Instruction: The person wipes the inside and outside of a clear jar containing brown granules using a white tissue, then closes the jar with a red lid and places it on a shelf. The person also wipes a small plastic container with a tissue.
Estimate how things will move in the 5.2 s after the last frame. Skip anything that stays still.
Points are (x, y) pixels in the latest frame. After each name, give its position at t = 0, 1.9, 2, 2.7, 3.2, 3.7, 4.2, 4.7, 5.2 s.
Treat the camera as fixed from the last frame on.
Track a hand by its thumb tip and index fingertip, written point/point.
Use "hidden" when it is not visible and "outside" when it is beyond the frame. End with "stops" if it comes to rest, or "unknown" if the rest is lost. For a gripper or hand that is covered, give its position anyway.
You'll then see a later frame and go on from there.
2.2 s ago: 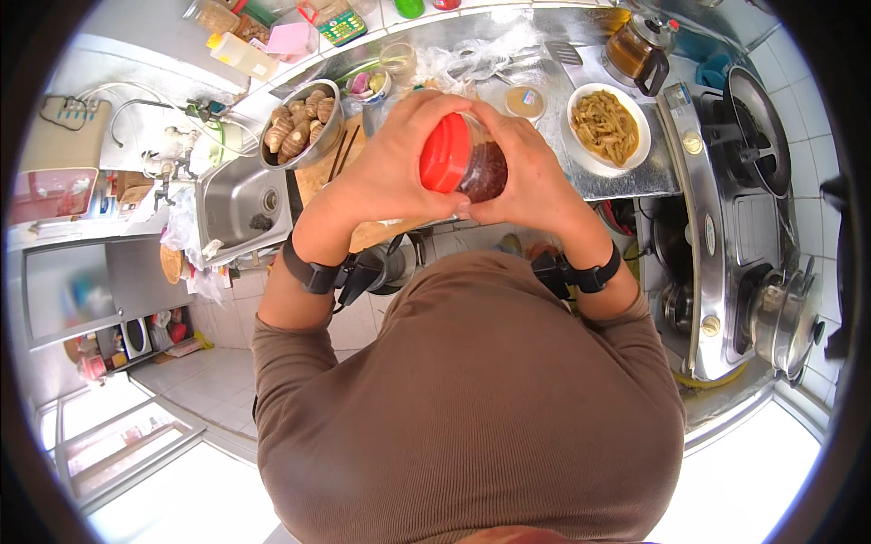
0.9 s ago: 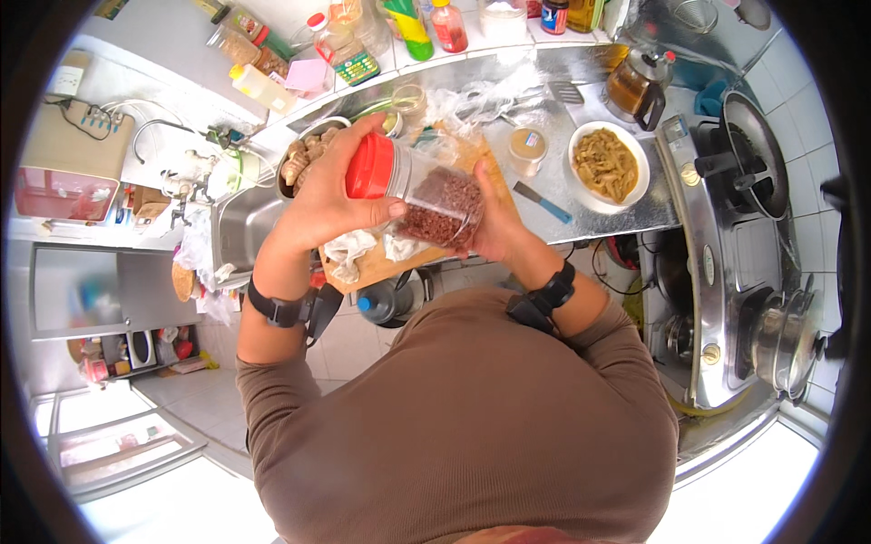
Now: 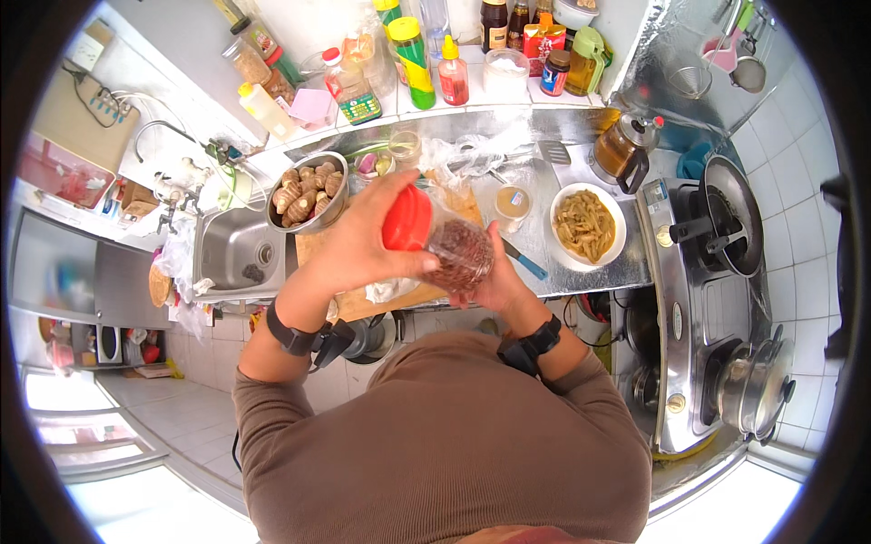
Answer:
red-lidded jar of brown granules: (438, 242) outside outside (463, 44) (463, 44) (463, 44) (467, 45) (465, 37) (478, 28)
clear bluish plastic bottle: (435, 24) (435, 24) (435, 24) (435, 24) (434, 15) (427, 21) (412, 1) stops
left hand: (430, 259)/(407, 172) outside outside (453, 22)/(457, 4) (422, 9)/outside (417, 2)/outside (456, 46)/(468, 23) (457, 30)/(464, 15) (449, 56)/(459, 42)
right hand: (505, 219)/(436, 232) (588, 234)/(555, 233) (590, 237)/(558, 236) (589, 263)/(564, 260) (577, 257)/(558, 256) stops

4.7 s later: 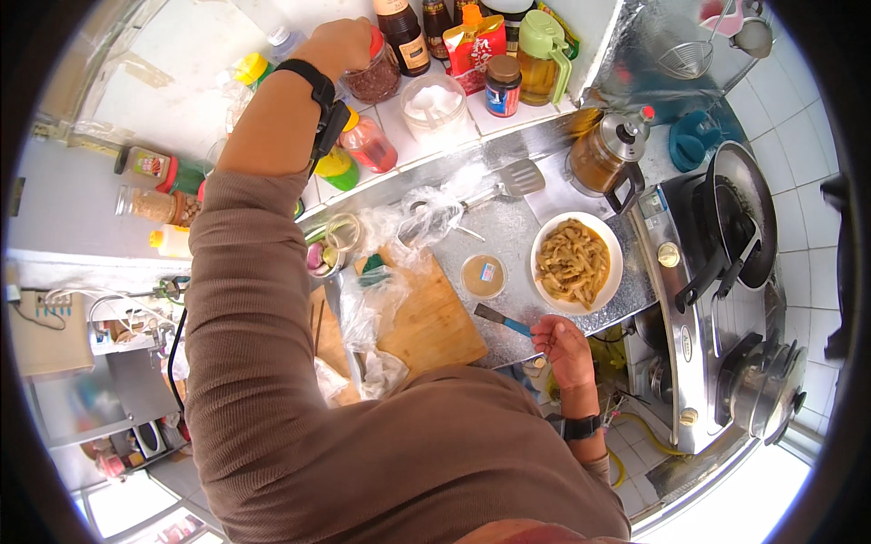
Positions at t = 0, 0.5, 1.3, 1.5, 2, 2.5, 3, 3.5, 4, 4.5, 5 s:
red squeeze bottle with yellow nozzle: (366, 141) (368, 144) (366, 102) (371, 107) stops
large oil bottle with yellow cap: (535, 357) (535, 357) (535, 357) (535, 357) (535, 357) (535, 357) (535, 357) (535, 357) (523, 372) (501, 379) (514, 381)
left hand: (359, 58)/(362, 32) (350, 120)/(359, 89) (342, 87)/(349, 71) (347, 80)/(347, 65) (431, 352)/(441, 347) (460, 373)/(474, 357) (454, 368)/(469, 353) (445, 366)/(458, 348) (451, 372)/(458, 349) (444, 369)/(453, 348) (437, 369)/(455, 349)
right hand: (561, 324)/(545, 319) (565, 322)/(550, 316) (564, 318)/(549, 314) (570, 323)/(555, 319) (604, 378)/(597, 375) (543, 394)/(537, 393) (487, 400)/(484, 401) (510, 373)/(524, 363) (500, 361)/(500, 363) (468, 381)/(471, 377) (473, 390)/(476, 386)

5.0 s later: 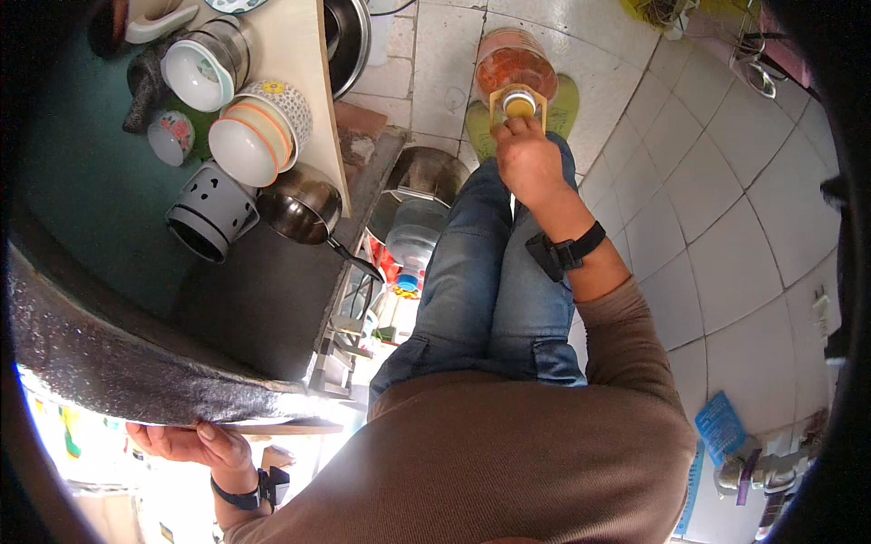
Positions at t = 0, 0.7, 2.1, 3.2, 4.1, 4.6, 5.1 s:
large oil bottle with yellow cap: (514, 76) (494, 82) (359, 116) (230, 313) hidden hidden hidden
left hand: (197, 422)/(146, 409) (203, 425)/(148, 409) (213, 427)/(148, 405) (226, 353)/(176, 348) (231, 338)/(179, 337) (228, 337)/(177, 338) unknown
right hand: (502, 146)/(499, 134) (521, 120)/(508, 105) (383, 164)/(378, 159) (552, 173)/(554, 156) (567, 163)/(566, 151) (567, 154)/(566, 143) (579, 164)/(577, 154)

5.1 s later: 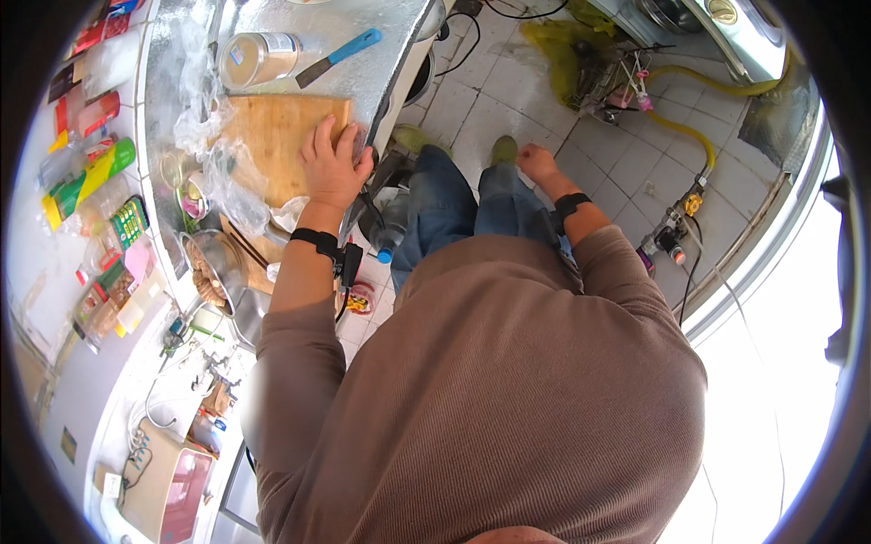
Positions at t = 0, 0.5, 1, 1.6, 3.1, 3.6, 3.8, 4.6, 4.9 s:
green canister with yellow lid: (90, 181) (90, 181) (90, 181) (90, 181) (90, 181) (91, 152) (85, 116) (114, 103) (114, 103)
clear plastic container with translucent lid: hidden hidden hidden hidden (102, 159) (102, 159) (102, 159) (97, 158) (109, 204)
right hand: (517, 156)/(517, 156) (517, 152)/(519, 150) (527, 154)/(528, 154) (466, 115)/(465, 108) (373, 70)/(367, 64) (387, 50)/(377, 40) (393, 54)/(383, 45) (420, 58)/(409, 44) (310, 75)/(300, 60)

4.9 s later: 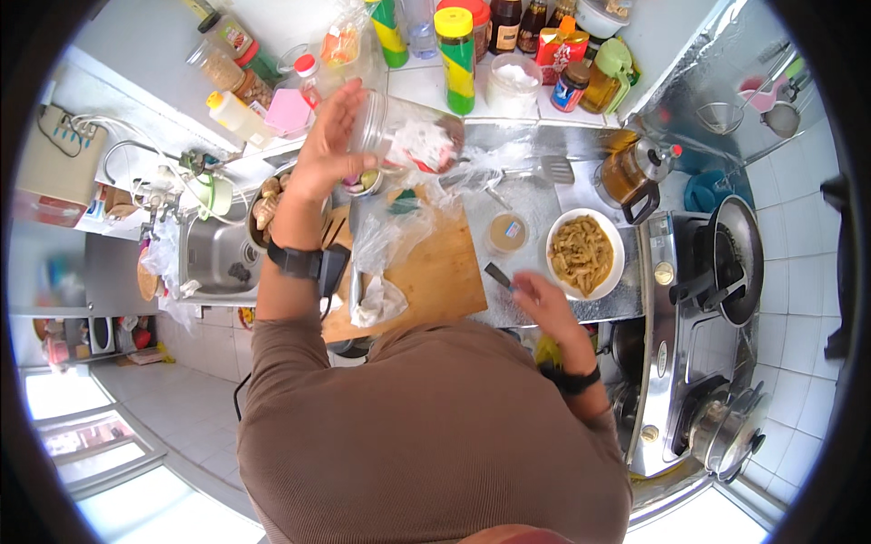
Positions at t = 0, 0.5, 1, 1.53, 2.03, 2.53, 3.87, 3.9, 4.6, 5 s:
clear plastic container with translucent lid: (406, 135) (430, 253) (482, 245) (493, 273) (472, 275) (460, 261) (397, 319) (396, 323) (366, 342) (325, 381)
small crumpled white tissue: hidden hidden hidden (311, 328) (321, 329) (319, 329) (327, 341) (329, 342) (306, 399) (253, 420)
left hand: (372, 162)/(356, 83) (404, 308)/(387, 205) (363, 274)/(362, 245) (369, 314)/(365, 302) (319, 338)/(313, 331) (323, 337)/(317, 331) (347, 351)/(343, 333) (343, 350)/(335, 331) (331, 393)/(321, 386) (281, 412)/(265, 408)
right hand: (514, 296)/(516, 277) (461, 254)/(449, 212) (528, 242)/(487, 229) (529, 260)/(497, 256) (508, 248)/(470, 245) (495, 240)/(460, 239) (407, 279)/(383, 285) (401, 286)/(379, 292) (364, 328)/(359, 311) (304, 378)/(299, 360)

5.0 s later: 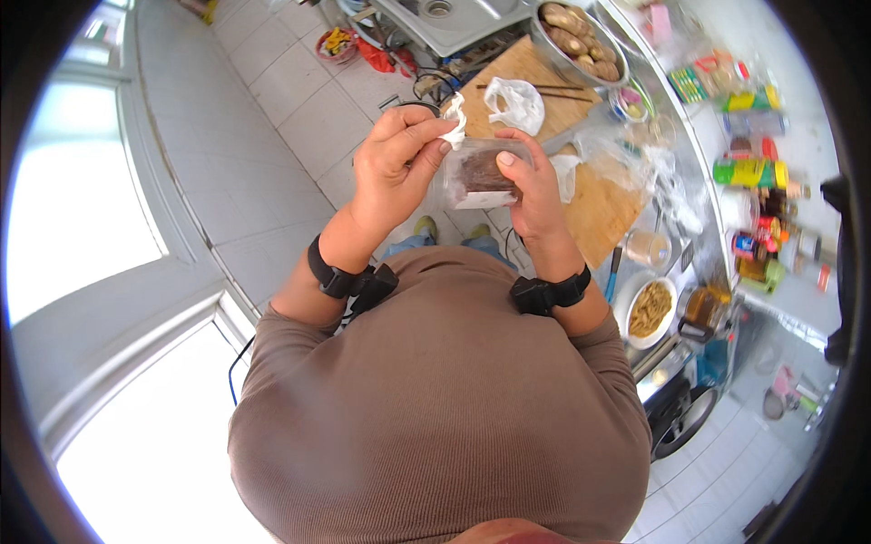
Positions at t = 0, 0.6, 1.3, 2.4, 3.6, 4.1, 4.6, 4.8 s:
clear plastic container with translucent lid: (486, 174) (471, 136) (525, 140) (548, 148) (608, 238) (614, 207) (648, 253) (638, 269)
small crumpled white tissue: (453, 122) (468, 174) (509, 155) (537, 171) (499, 131) (496, 124) stops
left hand: (438, 149)/(446, 127) (447, 191)/(472, 172) (476, 169)/(505, 151) (515, 185)/(530, 170) (475, 135)/(484, 133) (592, 230)/(637, 160) (586, 158)/(595, 130) (551, 135)/(559, 124)
right hand: (506, 154)/(500, 134) (524, 102)/(473, 98) (582, 125)/(527, 112) (598, 148)/(553, 129) (637, 255)/(617, 234) (649, 221)/(625, 192) (665, 267)/(658, 240) (657, 284)/(648, 259)

